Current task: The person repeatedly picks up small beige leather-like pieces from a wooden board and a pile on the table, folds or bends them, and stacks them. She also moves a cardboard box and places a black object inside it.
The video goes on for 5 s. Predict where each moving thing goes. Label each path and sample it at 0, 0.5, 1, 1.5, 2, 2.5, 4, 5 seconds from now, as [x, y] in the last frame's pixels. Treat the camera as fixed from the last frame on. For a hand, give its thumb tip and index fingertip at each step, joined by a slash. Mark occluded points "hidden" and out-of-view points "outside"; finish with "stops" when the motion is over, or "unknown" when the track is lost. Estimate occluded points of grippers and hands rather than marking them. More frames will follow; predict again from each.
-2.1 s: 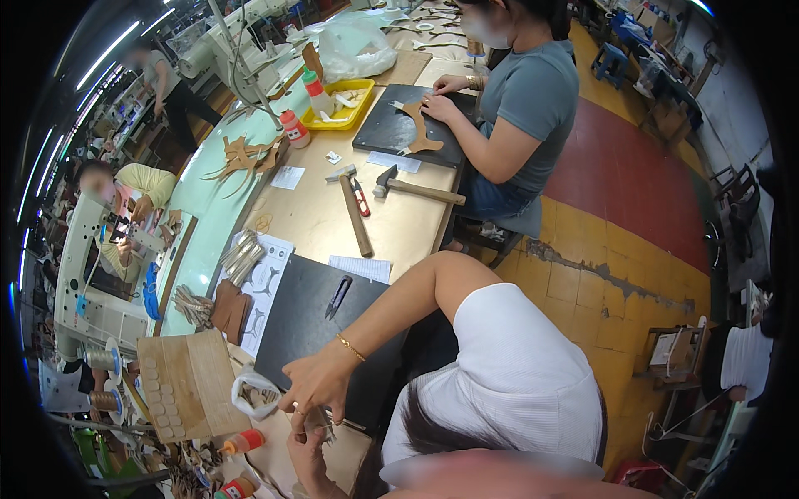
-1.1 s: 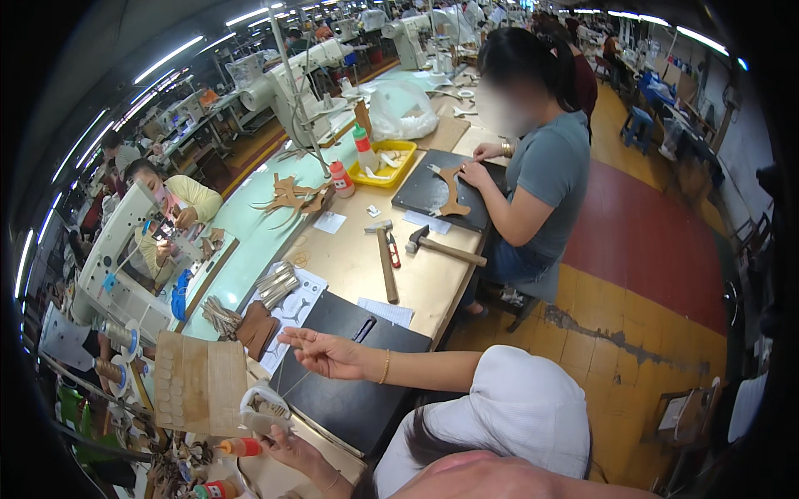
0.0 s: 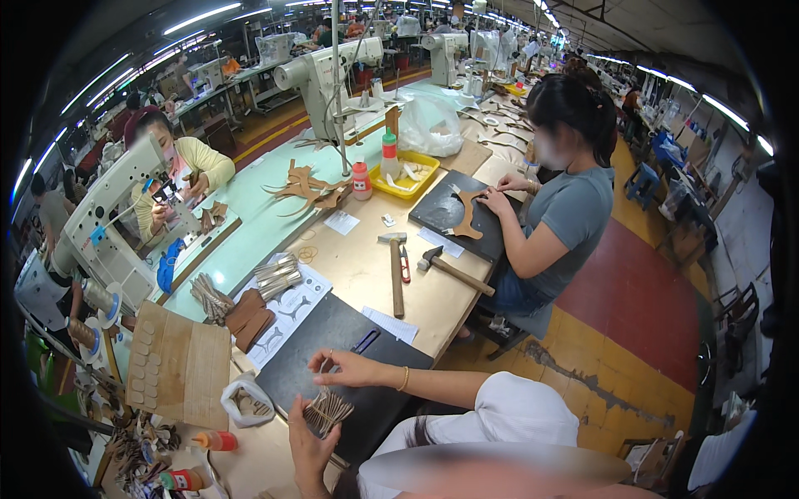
bundle of beige strips: [327, 412] [206, 458] outside outside outside stops
small beige rounded patch: [150, 402] [150, 402] [150, 402] [150, 402] [150, 402] [150, 402] [147, 406] [176, 408]
small beige rounded patch: [154, 361] [154, 361] [154, 361] [154, 361] [154, 361] [158, 357] [170, 369] [172, 408]
left hand: [336, 427]/[302, 399] [239, 473]/[203, 468] outside outside [175, 444]/[149, 439] [157, 411]/[144, 409] [146, 413]/[145, 414] [179, 421]/[171, 413]
right hand: [317, 386]/[310, 369] [333, 370]/[325, 361] [315, 403]/[307, 397] [288, 399]/[280, 393] [172, 359]/[172, 354] [161, 358]/[163, 350] [171, 368]/[175, 365] [186, 414]/[177, 411]

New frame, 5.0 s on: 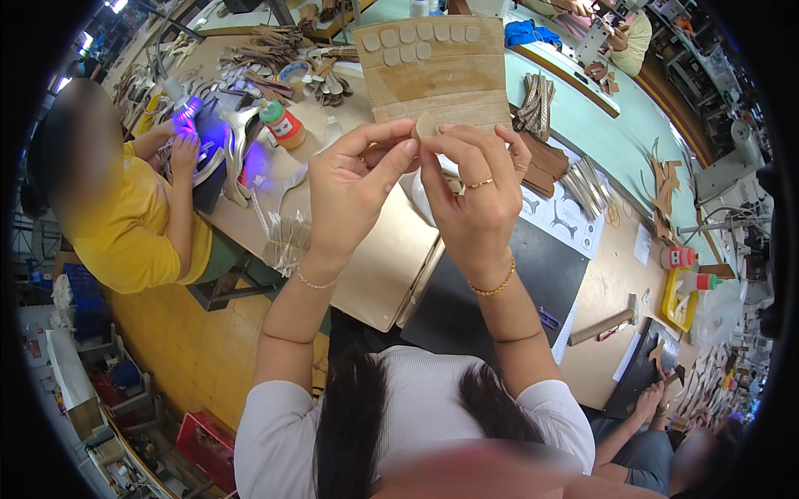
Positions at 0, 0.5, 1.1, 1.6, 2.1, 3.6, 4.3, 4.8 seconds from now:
small beige rounded patch: [423, 127] [419, 135] [433, 166] [473, 245] stops
small beige rounded patch: [426, 126] [421, 134] [435, 166] [473, 245] stops
small beige rounded patch: [392, 56] [392, 56] [392, 56] [392, 56] [392, 56] [396, 56] [381, 50] [433, 134]
small beige rounded patch: [423, 51] [423, 51] [423, 51] [423, 51] [423, 51] [440, 66] [434, 77] [446, 131]
left hand: [410, 144]/[411, 121] [404, 150]/[405, 129] [416, 164]/[415, 149] [453, 240]/[446, 196] [370, 91]/[364, 84] [388, 57]/[385, 55] [367, 53]/[363, 51] [416, 123]/[419, 111]
right hand: [427, 151]/[434, 143] [424, 163]/[424, 152] [433, 184]/[440, 175] [476, 253]/[484, 250] [454, 122]/[462, 117] [448, 74]/[450, 74] [447, 88]/[439, 87] [467, 144]/[457, 141]

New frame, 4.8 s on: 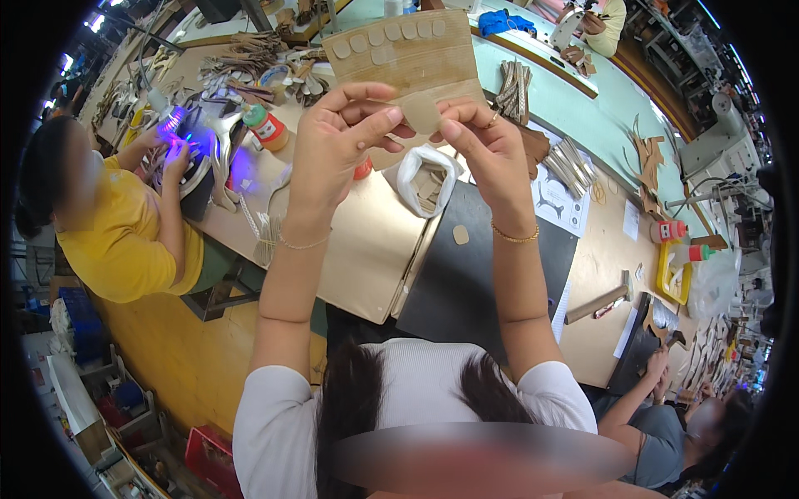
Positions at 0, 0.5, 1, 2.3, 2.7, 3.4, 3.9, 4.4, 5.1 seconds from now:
small beige rounded patch: [411, 120] [426, 135] [425, 142] [461, 234] [461, 234] [461, 234] [461, 234] hidden hidden
small beige rounded patch: [423, 116] [428, 133] [427, 140] [461, 234] [461, 234] [461, 234] [461, 234] hidden hidden
small beige rounded patch: [342, 49] [342, 49] [342, 49] [342, 49] [345, 53] [325, 58] [371, 123] [410, 171] [415, 183]
small beige rounded patch: [381, 55] [381, 55] [381, 55] [381, 55] [381, 58] [394, 61] [429, 118] [415, 172] [416, 183]
left hand: [393, 110]/[395, 99] [401, 139]/[409, 116] [403, 143]/[404, 119] [332, 60]/[318, 47] [339, 54]/[334, 50] [315, 60]/[313, 57] [369, 125]/[367, 118] [392, 163]/[395, 145] [394, 178]/[407, 157]
right hand: [444, 127]/[434, 125] [452, 147]/[442, 136] [446, 155]/[448, 151] [466, 198]/[470, 192] [390, 64]/[398, 61] [399, 66]/[402, 71] [434, 120]/[441, 120] [419, 190]/[430, 155] [414, 200]/[427, 165]

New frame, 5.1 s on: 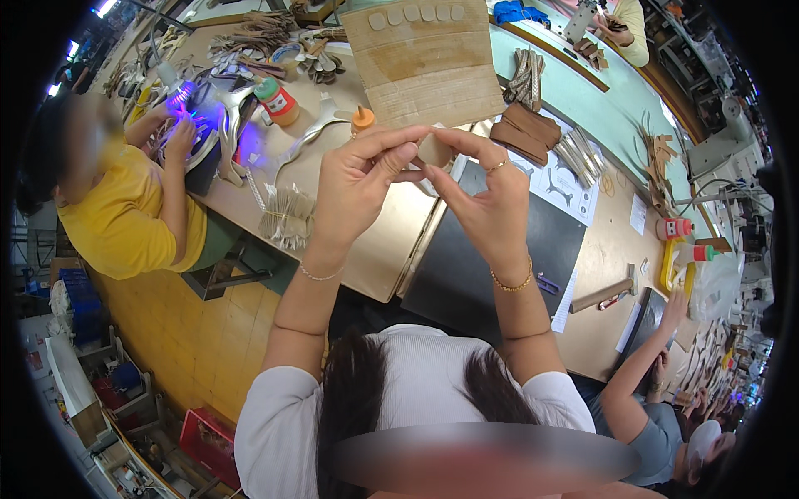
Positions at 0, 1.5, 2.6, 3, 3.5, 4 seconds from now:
small beige rounded patch: [432, 150] [471, 211] stops
small beige rounded patch: [434, 148] [471, 211] stops
small beige rounded patch: [377, 20] [377, 20] [377, 20] [378, 22] [404, 18] [499, 52]
small beige rounded patch: [395, 16] [395, 16] [395, 16] [397, 14] [413, 15] [504, 52]
left hand: [411, 145]/[424, 127] [435, 160]/[433, 133] [372, 28]/[367, 23] [369, 27]/[365, 26] [389, 17]/[390, 19] [452, 50]/[461, 36]
right hand: [429, 170]/[444, 135] [477, 212]/[484, 214] [393, 35]/[402, 32] [399, 32]/[405, 31] [429, 41]/[420, 42] [501, 80]/[496, 75]

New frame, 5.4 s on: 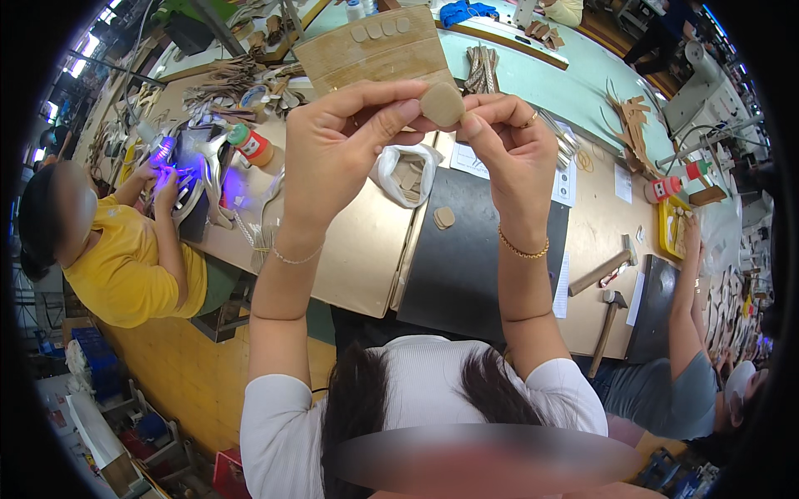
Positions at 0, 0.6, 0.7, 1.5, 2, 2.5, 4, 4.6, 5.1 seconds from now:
small beige rounded patch: [439, 106] [448, 113] [448, 118] [442, 217] stops
small beige rounded patch: [443, 105] [450, 112] [451, 117] [442, 217] stops
small beige rounded patch: [358, 32] [358, 32] [358, 32] [358, 32] [358, 32] [359, 36] [406, 96] [420, 109] [427, 117]
small beige rounded patch: [373, 29] [373, 29] [373, 29] [373, 29] [373, 29] [373, 36] [417, 95] [428, 108] [432, 115]
left hand: [412, 104]/[423, 83] [429, 121]/[428, 91] [428, 121]/[427, 91] [344, 63]/[333, 50] [355, 38]/[349, 30] [352, 39]/[347, 37] [395, 96]/[406, 75] [403, 115]/[416, 90] [414, 122]/[412, 90]
right hand: [465, 120]/[466, 112] [469, 130]/[473, 124] [471, 132]/[478, 122] [446, 216]/[454, 214] [396, 77]/[403, 72] [377, 48]/[383, 44] [453, 121]/[449, 108] [462, 125]/[461, 115] [454, 137]/[463, 130]

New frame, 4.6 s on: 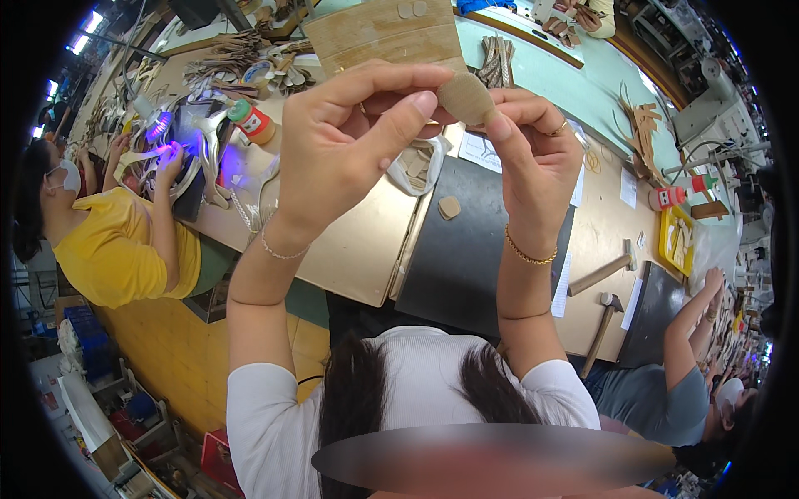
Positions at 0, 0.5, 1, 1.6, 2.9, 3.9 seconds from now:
small beige rounded patch: [463, 99] [471, 109] [477, 118] [454, 201] [430, 211] [430, 211]
small beige rounded patch: [467, 97] [471, 107] [475, 114] [454, 201] [430, 211] [430, 211]
small beige rounded patch: [406, 9] [406, 9] hidden hidden [414, 16] [431, 58]
small beige rounded patch: [419, 7] [419, 7] hidden hidden [427, 12] [481, 88]
left hand: [431, 102]/[447, 76] [441, 110]/[440, 76] [441, 111]/[443, 80] [440, 130]/[431, 84] [409, 16]/[405, 10] [421, 55]/[429, 49]
right hand: [489, 118]/[489, 107] [481, 130]/[490, 124] [492, 136]/[500, 112] [460, 198]/[463, 193] [417, 26]/[425, 20] [491, 103]/[486, 105]

